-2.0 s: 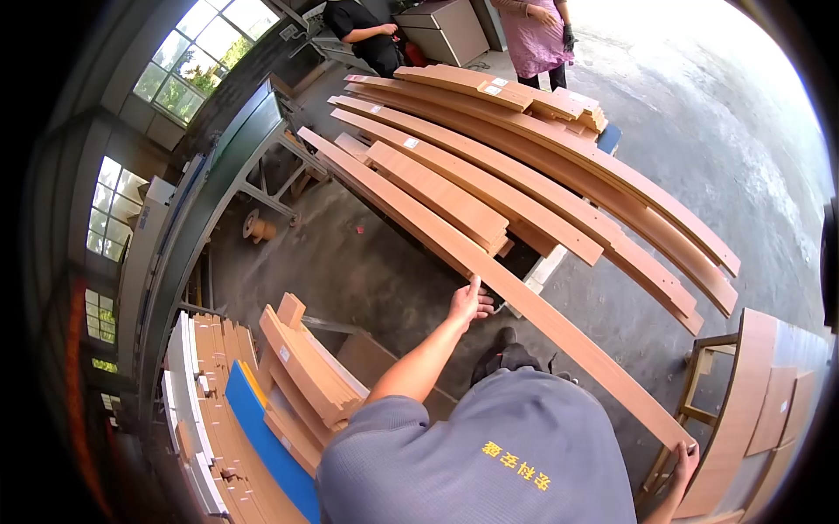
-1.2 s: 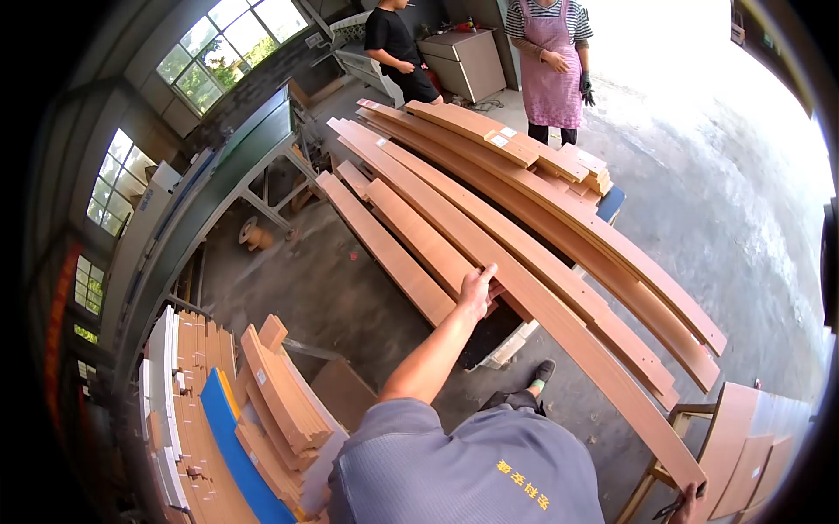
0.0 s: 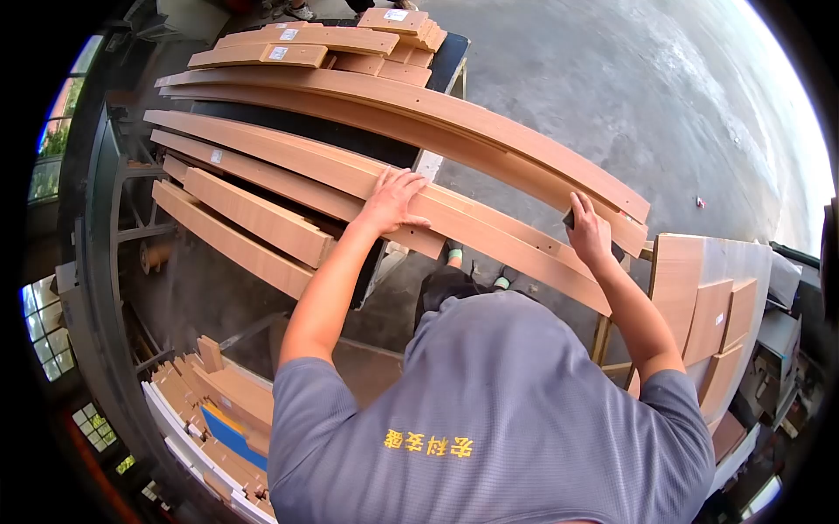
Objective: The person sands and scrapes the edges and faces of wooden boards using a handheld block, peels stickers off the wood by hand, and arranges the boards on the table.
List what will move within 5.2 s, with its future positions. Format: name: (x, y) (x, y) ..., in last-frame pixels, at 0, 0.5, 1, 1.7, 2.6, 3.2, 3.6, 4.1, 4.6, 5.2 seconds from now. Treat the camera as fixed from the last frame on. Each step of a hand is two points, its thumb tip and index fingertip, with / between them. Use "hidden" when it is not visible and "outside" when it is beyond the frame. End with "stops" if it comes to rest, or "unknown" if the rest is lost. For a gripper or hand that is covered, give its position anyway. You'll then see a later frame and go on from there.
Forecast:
long wooden board with drilled holes: (426, 105) (361, 101) (283, 150) (309, 280) (278, 252) (292, 233) (278, 225) (319, 244) hidden hidden
dark sanding block with scraper: (572, 217) (597, 197) (590, 292) (580, 375) (434, 346) (304, 289) (236, 238) (403, 318) (585, 392) (601, 400)
left hand: (425, 215)/(425, 175) (398, 112)/(389, 122) (320, 148)/(336, 144) (301, 269)/(329, 261) (218, 215)/(203, 203) (224, 222)/(212, 209) (217, 220)/(214, 205) (230, 213)/(214, 204) unknown
right hand: (569, 225)/(573, 193) (592, 205)/(596, 179) (581, 299)/(589, 276) (567, 385)/(579, 364) (432, 352)/(432, 330) (303, 298)/(303, 280) (227, 242)/(232, 237) (382, 315)/(383, 309) (555, 379)/(557, 375) (595, 403)/(604, 388)

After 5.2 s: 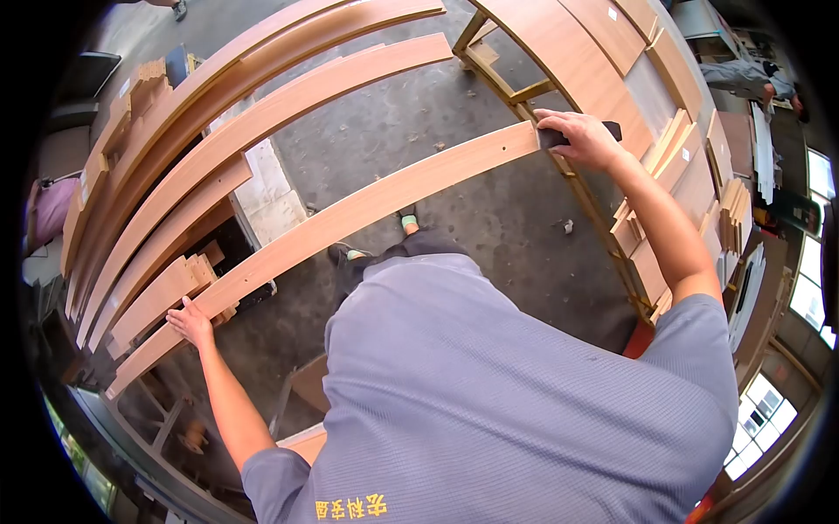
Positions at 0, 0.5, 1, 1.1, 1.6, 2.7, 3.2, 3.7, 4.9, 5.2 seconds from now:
long wooden board with drilled holes: hidden (254, 263) (237, 272) (243, 268) (233, 266) (233, 266) (233, 266) (233, 266) (123, 373) (108, 391)
dark sanding block with scraper: (556, 138) (427, 187) (295, 245) (388, 203) (583, 130) (223, 299) (158, 345) (133, 365) (110, 383) (106, 385)
right hand: (554, 146)/(542, 121) (447, 189)/(428, 170) (276, 288)/(265, 279) (339, 256)/(327, 244) (591, 140)/(589, 119) (230, 308)/(215, 292) (161, 348)/(155, 341) (134, 366)/(132, 362) (111, 387)/(107, 379) (108, 387)/(103, 379)

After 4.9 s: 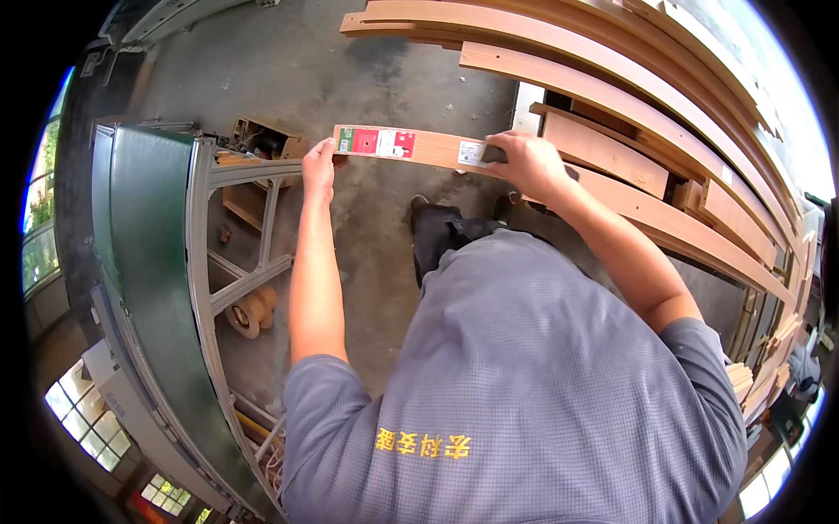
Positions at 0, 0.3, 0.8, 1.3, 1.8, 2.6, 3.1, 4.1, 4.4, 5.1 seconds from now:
long wooden board with drilled holes: (636, 207) (609, 194) (592, 193) (612, 194) (578, 187) (625, 204) (625, 202) (630, 206) (627, 202) (624, 201)
dark sanding block with scraper: (494, 155) (435, 139) (380, 133) (445, 140) (426, 136) (499, 162) (499, 162) (485, 157) stops
red and green sticker: (376, 143) (376, 143) (376, 143) (376, 143) (376, 143) (396, 147) (360, 141) (346, 128) (338, 136) hidden
left hand: (331, 135)/(339, 133) (359, 149)/(362, 139) (363, 151)/(366, 139) (360, 147)/(361, 134) (363, 148)/(361, 133) (398, 143)/(393, 139) (368, 140)/(362, 153) (365, 120)/(358, 124) (257, 109)/(247, 90) (293, 132)/(290, 132)
right hand: (493, 164)/(491, 139) (438, 147)/(434, 122) (379, 135)/(382, 121) (448, 148)/(442, 126) (433, 144)/(417, 128) (492, 176)/(499, 140) (492, 176)/(495, 139) (480, 175)/(483, 131) stops

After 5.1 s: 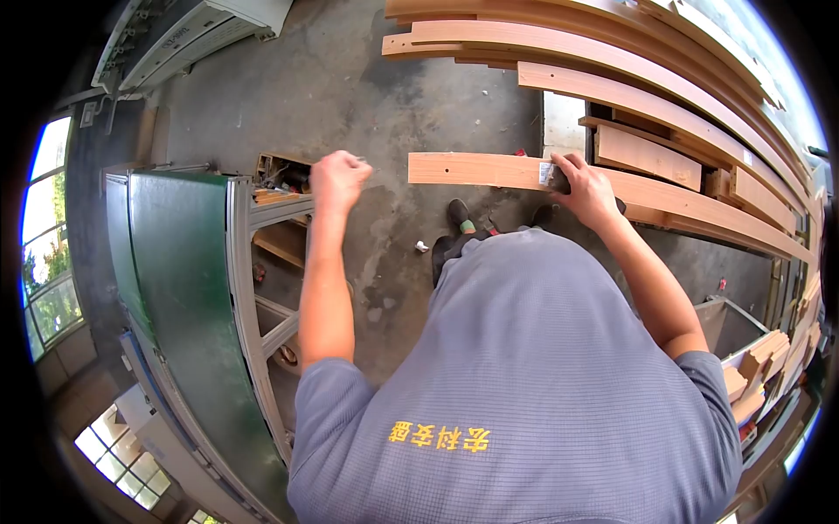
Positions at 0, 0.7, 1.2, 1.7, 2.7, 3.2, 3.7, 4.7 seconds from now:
long wooden board with drilled holes: (669, 199) (675, 201) (665, 196) (661, 194) (675, 196) (674, 199) (674, 199) (789, 258)
dark sanding block with scraper: (560, 178) (539, 165) (449, 161) (419, 161) (528, 179) (526, 177) (485, 179) (722, 321)
left hand: (362, 164)/(356, 164) (404, 163)/(401, 162) (438, 178)/(441, 168) (439, 181)/(440, 170) (384, 140)/(419, 154) (369, 142)/(416, 161) (380, 148)/(374, 129) (720, 227)/(735, 205)
right hand: (557, 191)/(556, 153) (542, 180)/(536, 141) (452, 170)/(448, 143) (423, 171)/(419, 146) (537, 198)/(521, 175) (527, 196)/(513, 175) (497, 195)/(486, 171) (718, 324)/(726, 315)

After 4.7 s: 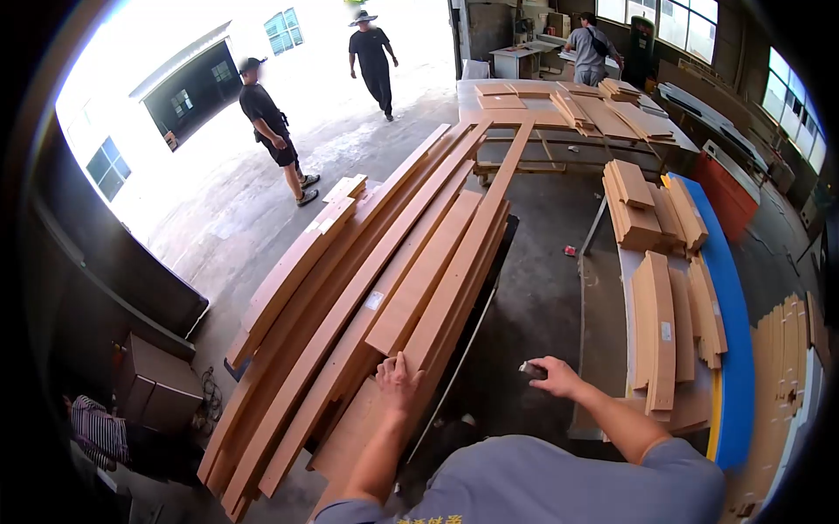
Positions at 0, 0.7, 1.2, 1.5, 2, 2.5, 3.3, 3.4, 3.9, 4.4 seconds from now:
long wooden board with drilled holes: (459, 262) (464, 260) (468, 275) (455, 369) stops
dark sanding block with scraper: (532, 369) (469, 263) (474, 264) (507, 193) (456, 287) (500, 211) (495, 188) (502, 169) (539, 108) (539, 109)
left hand: (421, 372)/(399, 350) (389, 424)/(384, 406) (440, 359)/(411, 342) (442, 355)/(406, 345) (444, 342)/(402, 342) (463, 314)/(427, 292) (496, 227)/(467, 221) (495, 229)/(467, 223) (510, 213)/(486, 196) (561, 129)/(559, 120)
right hand: (531, 381)/(529, 360) (479, 261)/(461, 255) (483, 264)/(463, 260) (513, 193)/(499, 191) (462, 284)/(457, 281) (500, 228)/(493, 230) (501, 197)/(495, 199) (507, 181)/(502, 182) (539, 118)/(537, 118) (543, 111)/(534, 108)

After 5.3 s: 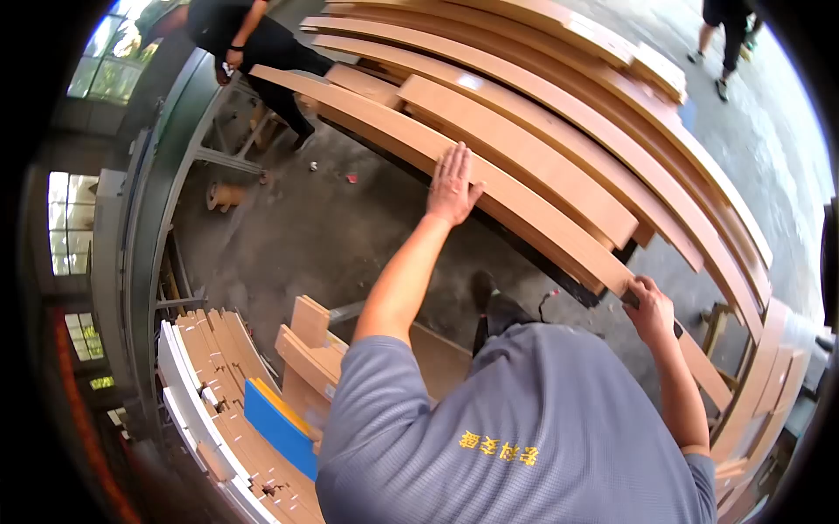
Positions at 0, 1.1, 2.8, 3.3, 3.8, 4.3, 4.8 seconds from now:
long wooden board with drilled holes: (505, 194) (505, 194) (447, 126) (503, 81) (486, 75) (472, 71) (472, 71)
long wooden board: (590, 72) (590, 72) (590, 72) (590, 72) (590, 72) (590, 72) (527, 34)
dark sanding block with scraper: (632, 297) (353, 101) (415, 131) (481, 89) (431, 123) (435, 156) (422, 112)
left hand: (485, 180)/(466, 143) (302, 87)/(297, 70) (269, 68)/(276, 55) (310, 33)/(320, 21) (372, 39)/(388, 19) (402, 13)/outside (387, 6)/outside
right hand: (627, 306)/(629, 281) (351, 104)/(353, 92) (424, 119)/(422, 124) (491, 70)/(484, 75) (447, 97)/(451, 105) (458, 137)/(459, 141) (441, 95)/(443, 95)

